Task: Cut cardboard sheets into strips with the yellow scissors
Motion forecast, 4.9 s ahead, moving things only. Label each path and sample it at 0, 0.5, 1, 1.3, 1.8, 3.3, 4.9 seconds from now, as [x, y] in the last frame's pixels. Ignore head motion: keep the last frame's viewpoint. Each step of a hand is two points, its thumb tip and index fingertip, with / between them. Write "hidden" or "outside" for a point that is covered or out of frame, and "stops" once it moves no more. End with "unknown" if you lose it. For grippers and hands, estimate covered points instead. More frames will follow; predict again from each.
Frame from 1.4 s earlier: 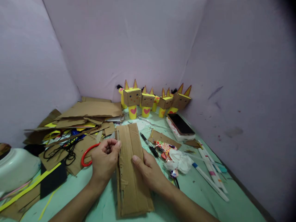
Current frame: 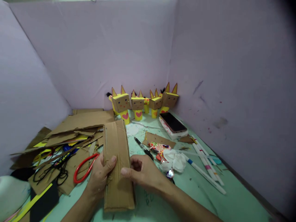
stack of brown cardboard strips: [117, 163] [130, 170] [123, 164] [137, 147] [140, 143] [144, 159] [127, 171]
left hand: [119, 156]/[116, 146] [130, 169]/[128, 155] [125, 159]/[124, 151] [128, 162]/[127, 154] [127, 169]/[129, 170] [131, 166]/[127, 182] [111, 123]/[105, 125]

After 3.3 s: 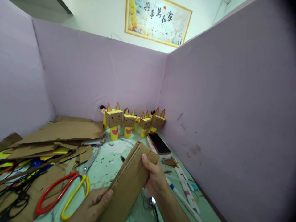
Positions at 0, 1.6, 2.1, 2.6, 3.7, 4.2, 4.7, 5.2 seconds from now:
stack of brown cardboard strips: [130, 182] [111, 195] [119, 199] [116, 187] [116, 199] [113, 196] [114, 198] [117, 189]
left hand: [116, 189]/[108, 210] [104, 140]/[97, 141] unknown
right hand: [143, 154]/[142, 147] [127, 163]/[118, 169] [128, 166]/[120, 171] unknown

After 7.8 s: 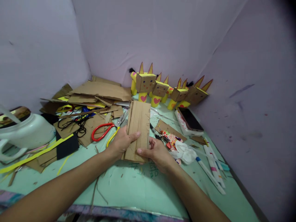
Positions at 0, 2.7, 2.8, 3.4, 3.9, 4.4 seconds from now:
stack of brown cardboard strips: [138, 131] [158, 151] [155, 154] [137, 144] [140, 143] [141, 141]
right hand: [137, 152]/[138, 142] [166, 127]/[159, 128] [163, 127]/[157, 129] [165, 122]/[151, 143] [137, 154]/[133, 149] [139, 149]/[136, 142]

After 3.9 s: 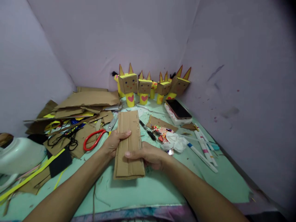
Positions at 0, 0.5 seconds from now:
right hand: [125, 155]/[124, 151] [127, 150]/[126, 143]

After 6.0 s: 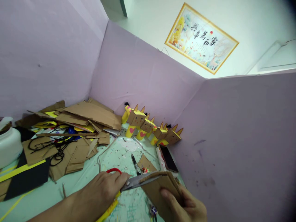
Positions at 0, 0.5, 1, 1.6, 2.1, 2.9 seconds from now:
stack of brown cardboard strips: hidden [156, 197] [150, 197] [149, 195] [143, 196] [138, 157]
scissors with yellow and red handles: hidden [120, 185] [124, 184] [117, 168] [115, 165] [102, 148]

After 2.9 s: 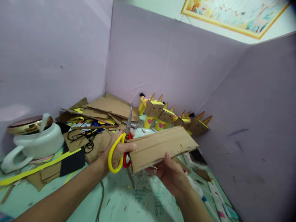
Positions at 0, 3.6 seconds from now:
stack of brown cardboard strips: [162, 148] [169, 157]

